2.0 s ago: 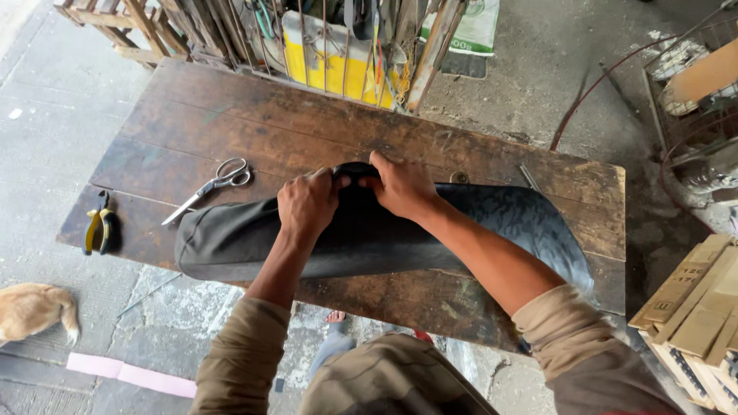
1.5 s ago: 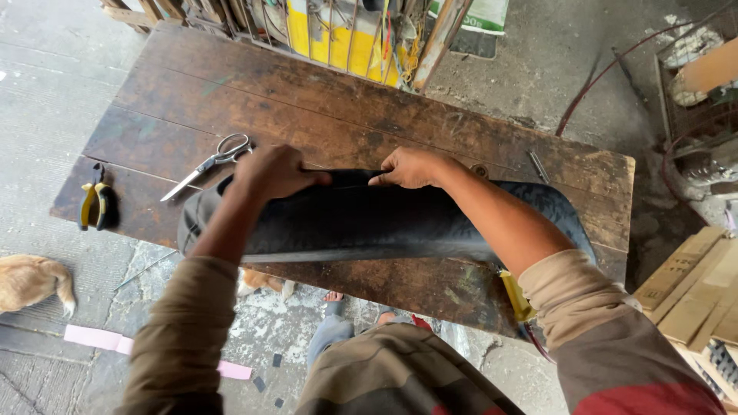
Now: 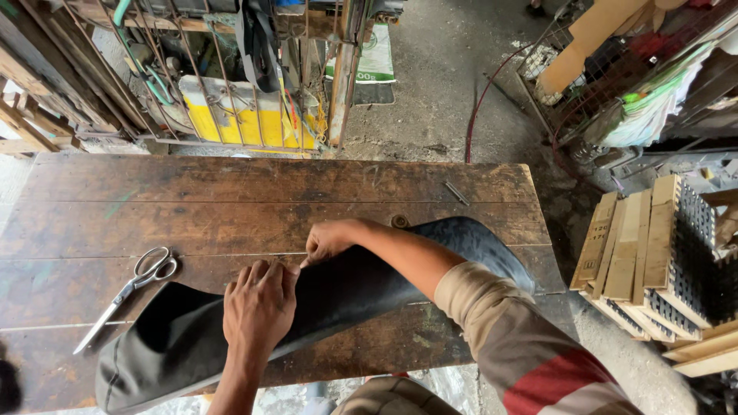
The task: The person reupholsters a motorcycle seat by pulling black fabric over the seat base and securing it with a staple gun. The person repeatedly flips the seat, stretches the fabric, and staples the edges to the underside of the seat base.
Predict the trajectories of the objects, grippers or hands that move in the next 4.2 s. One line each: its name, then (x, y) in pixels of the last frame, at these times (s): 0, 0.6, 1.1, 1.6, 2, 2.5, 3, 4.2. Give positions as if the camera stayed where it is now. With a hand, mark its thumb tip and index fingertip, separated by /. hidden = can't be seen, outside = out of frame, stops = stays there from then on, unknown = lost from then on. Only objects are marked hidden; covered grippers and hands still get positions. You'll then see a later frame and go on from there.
motorcycle seat with black cover: (323, 302) (329, 294) (328, 290) (315, 292) (313, 291) (290, 309) (317, 281) (322, 283)
yellow pneumatic staple gun: (462, 332) (462, 332) (462, 332) (462, 332) (462, 332) (462, 332) (462, 332) (462, 306)
left hand: (292, 269)/(286, 273) (289, 262)/(283, 268) (293, 254)/(285, 265) (300, 255)/(291, 258) (306, 257)/(298, 262) (299, 338)/(280, 302) (364, 346)/(350, 334) (358, 342)/(321, 307)
right hand: (301, 273)/(320, 266) (307, 341)/(308, 250) (316, 331)/(320, 248) (319, 326)/(313, 250) (323, 324)/(316, 255) (324, 340)/(314, 279) (362, 331)/(360, 320) (457, 332)/(473, 293)

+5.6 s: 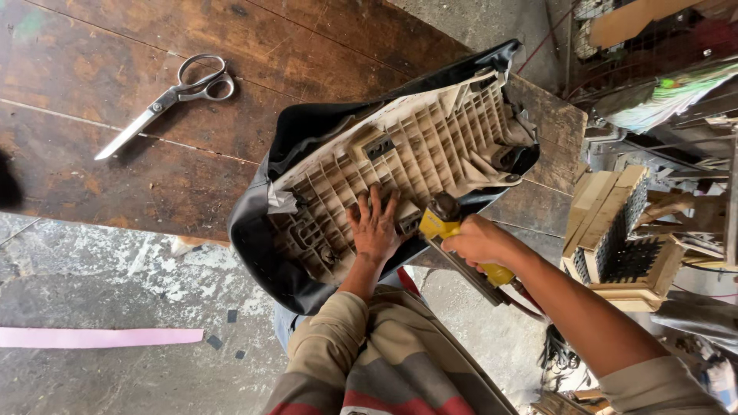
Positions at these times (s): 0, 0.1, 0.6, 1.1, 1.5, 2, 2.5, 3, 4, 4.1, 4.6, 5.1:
motorcycle seat with black cover: (386, 173) (387, 175) (388, 173) (397, 168) (384, 160) (485, 186) (496, 123) (370, 201) (429, 209) (433, 214) (418, 211) (416, 206)
yellow pneumatic staple gun: (464, 246) (455, 250) (467, 249) (543, 261) (539, 236) (554, 255) stops
left hand: (405, 225)/(399, 179) (412, 234)/(398, 187) (399, 219)/(397, 185) (417, 242)/(412, 206) (425, 222)/(424, 204) (495, 153)/(475, 143) (277, 98)/(299, 91) (313, 222)/(345, 197) (476, 191)/(486, 146) (476, 188)/(491, 145) (479, 182)/(466, 166) (482, 152)/(459, 152)
right hand: (444, 246)/(452, 252) (440, 250)/(448, 254) (447, 249)/(461, 256) (520, 253)/(527, 257) (507, 228)/(532, 203) (496, 207)/(468, 169) (625, 147)/(543, 99) (489, 253)/(488, 153) (504, 203)/(508, 160) (505, 195)/(519, 166) (500, 186)/(516, 169) (497, 158)/(518, 158)

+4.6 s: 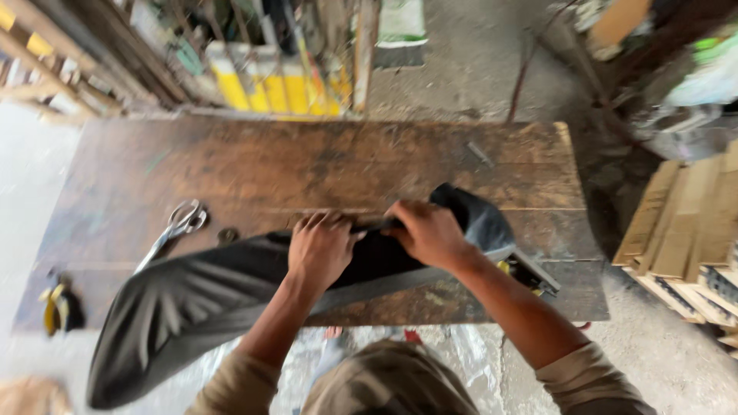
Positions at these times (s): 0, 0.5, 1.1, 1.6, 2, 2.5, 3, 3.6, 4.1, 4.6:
motorcycle seat with black cover: (306, 274) (314, 270) (334, 267) (328, 264) (330, 256) (335, 247) (336, 248) (338, 254) stops
left hand: (362, 234)/(351, 225) (358, 209)/(343, 215) (374, 209)/(354, 203) (390, 222)/(367, 208) (382, 202)/(366, 195) (384, 196)/(369, 192) (382, 202)/(374, 212) (377, 195)/(370, 208) (392, 203)/(382, 193) (392, 202)/(381, 196)
right hand: (387, 232)/(392, 213) (385, 209)/(401, 203) (382, 212)/(400, 203) (383, 217)/(395, 220) (379, 195)/(392, 167) (386, 265)/(387, 194) (388, 265)/(381, 197) (386, 267)/(386, 189) (399, 258)/(386, 189) (397, 262)/(396, 203)

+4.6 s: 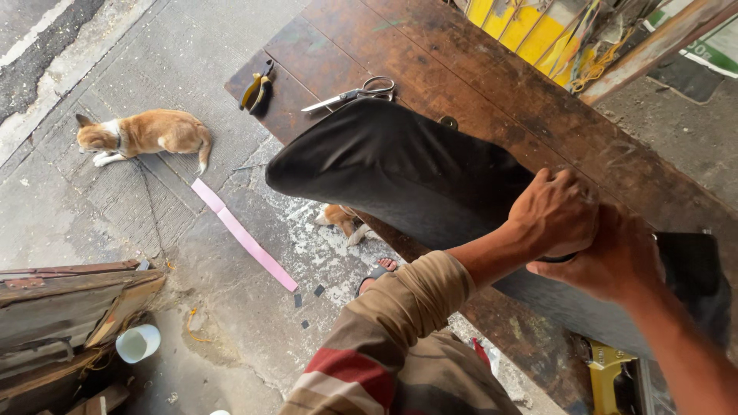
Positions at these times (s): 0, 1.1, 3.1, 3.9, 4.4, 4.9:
motorcycle seat with black cover: (490, 219) (480, 223) (585, 276) (480, 201) (477, 220) (482, 220)
right hand: (536, 274)/(582, 223) (520, 271)/(574, 223) (508, 259)/(558, 243) (514, 271)/(550, 267) (523, 289)/(531, 279) (526, 289)/(537, 272)

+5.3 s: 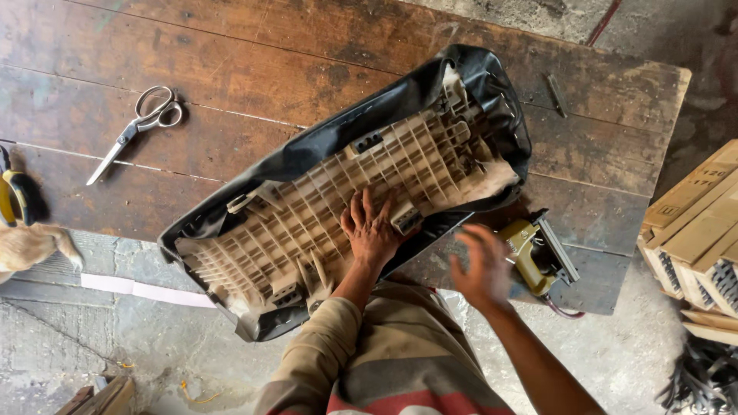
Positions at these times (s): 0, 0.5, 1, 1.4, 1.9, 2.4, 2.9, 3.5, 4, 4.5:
motorcycle seat with black cover: (352, 194) (348, 199) (342, 206) (338, 210) (337, 214) (340, 211) (345, 192) (345, 184) (375, 260) (370, 232)
yellow pneumatic staple gun: (537, 254) (528, 246) (494, 235) (487, 238) (470, 250) (540, 246) (551, 260) (525, 320) stops
left hand: (420, 229)/(393, 189) (418, 225)/(398, 190) (410, 225)/(404, 186) (407, 221)/(405, 181) (409, 222)/(406, 182) (410, 225)/(410, 184) (388, 275)/(377, 242) (351, 259)/(348, 257) (331, 251)/(310, 231) (312, 210)/(295, 187)
right hand: (456, 255)/(464, 234) (500, 255)/(532, 232) (463, 234)/(470, 224) (459, 236)/(466, 232) (442, 249)/(454, 250) (505, 244)/(515, 240) (537, 252)/(563, 229) (417, 264)/(421, 216) (362, 259)/(357, 222) (331, 213)/(348, 186)

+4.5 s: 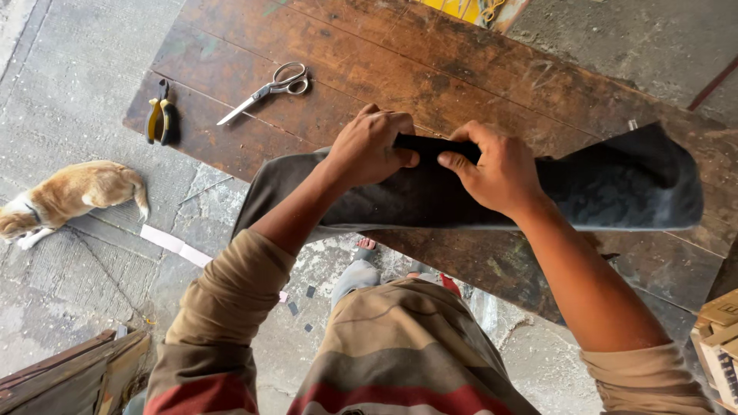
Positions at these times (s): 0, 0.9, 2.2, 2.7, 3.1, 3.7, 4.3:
motorcycle seat with black cover: (461, 188) (463, 184) (457, 176) (457, 170) (452, 180) (456, 179) (462, 181)
left hand: (414, 162)/(407, 139) (415, 158)/(408, 136) (415, 134)/(408, 122) (417, 141)/(410, 120) (428, 146)/(418, 120) (423, 135)/(411, 124) (420, 126)/(405, 137)
right hand: (436, 160)/(453, 145) (450, 149)/(460, 142) (449, 126)/(454, 118) (402, 203)/(441, 113) (408, 205)/(444, 118) (406, 209)/(444, 124) (406, 216)/(443, 133)

